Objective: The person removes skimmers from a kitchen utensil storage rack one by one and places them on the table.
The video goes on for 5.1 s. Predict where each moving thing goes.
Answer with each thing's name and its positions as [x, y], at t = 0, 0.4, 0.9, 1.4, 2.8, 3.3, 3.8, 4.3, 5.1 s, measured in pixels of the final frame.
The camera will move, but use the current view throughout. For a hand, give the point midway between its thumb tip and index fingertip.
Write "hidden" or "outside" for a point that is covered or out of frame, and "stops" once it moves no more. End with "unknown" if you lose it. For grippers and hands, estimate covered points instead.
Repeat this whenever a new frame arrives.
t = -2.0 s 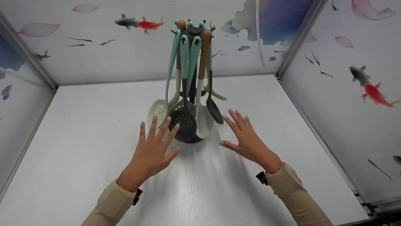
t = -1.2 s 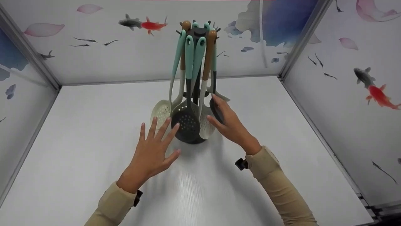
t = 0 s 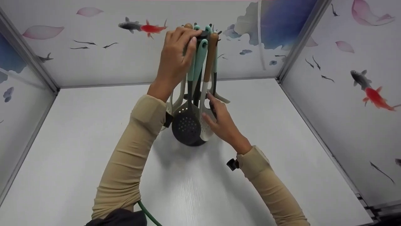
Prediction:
white skimmer with wooden handle: [204, 92] [204, 92] [205, 96] [207, 98] [208, 99] [209, 99] [210, 100] [215, 103] [232, 111]
right hand: [209, 104] [206, 100] [204, 105] [206, 107] [208, 109] [209, 109] [210, 108] [216, 110] [233, 115]

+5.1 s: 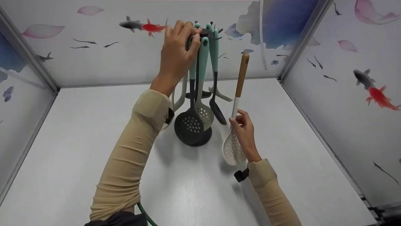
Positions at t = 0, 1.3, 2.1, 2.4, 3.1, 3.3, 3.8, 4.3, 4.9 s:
white skimmer with wooden handle: [235, 110] [228, 130] stops
gray-beige skimmer with teal handle: [200, 90] [200, 90] [200, 90] [200, 90] [200, 90] [200, 90] [200, 90] [205, 102] [212, 103]
right hand: [235, 115] [229, 132] [228, 131] [227, 128] [221, 108] [214, 105] [206, 99] [209, 108] [214, 108]

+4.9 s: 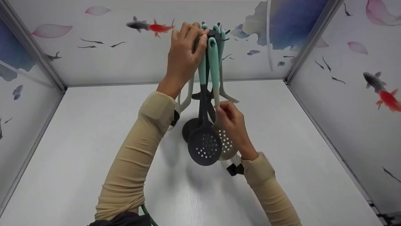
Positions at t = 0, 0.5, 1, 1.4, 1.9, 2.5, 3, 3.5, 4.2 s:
gray-beige skimmer with teal handle: [217, 105] [216, 104] [229, 108] [241, 113] [249, 116] [256, 124] [254, 131] stops
right hand: [220, 110] [220, 111] [230, 113] [241, 114] [252, 115] [258, 124] [258, 129] [253, 121] [210, 107]

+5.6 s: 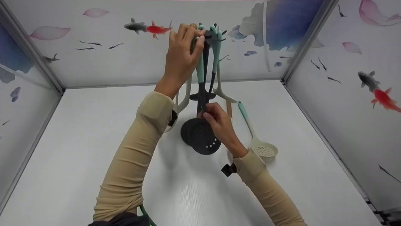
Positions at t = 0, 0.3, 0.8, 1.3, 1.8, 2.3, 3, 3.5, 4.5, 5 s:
black skimmer with teal handle: [202, 100] [202, 101] [202, 101] [206, 102] [241, 99] [274, 108] [275, 128] stops
right hand: [206, 113] [206, 112] [206, 113] [212, 113] [245, 109] [279, 112] [274, 132] [267, 133] [243, 101] [225, 89]

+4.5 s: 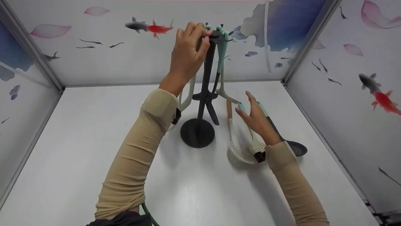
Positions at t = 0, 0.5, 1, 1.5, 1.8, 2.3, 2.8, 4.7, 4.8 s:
cream skimmer with teal handle: [222, 82] [222, 82] [220, 84] [231, 82] [232, 79] [248, 94] [274, 107] [306, 138] [330, 157]
right hand: [244, 101] [225, 90] [224, 90] [233, 86] [235, 83] [252, 95] [275, 106] [288, 126] [281, 117]

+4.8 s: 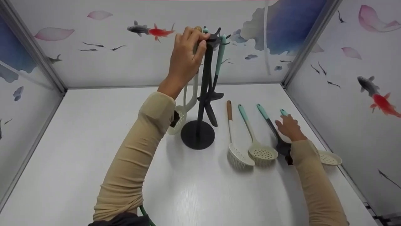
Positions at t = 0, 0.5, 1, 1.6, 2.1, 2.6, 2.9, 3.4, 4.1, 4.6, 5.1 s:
cream skimmer with teal handle: [185, 92] [185, 92] [185, 92] [185, 92] [191, 89] [190, 88] [185, 86] [162, 115] [157, 130] [160, 138] [164, 137]
left hand: [210, 42] [210, 41] [207, 42] [207, 44] [196, 67] [195, 67] [185, 65] [164, 91] [157, 107] [170, 131] [172, 127]
right hand: [281, 119] [235, 46] [202, 36] [209, 35] [211, 33] [209, 34] [210, 33] stops

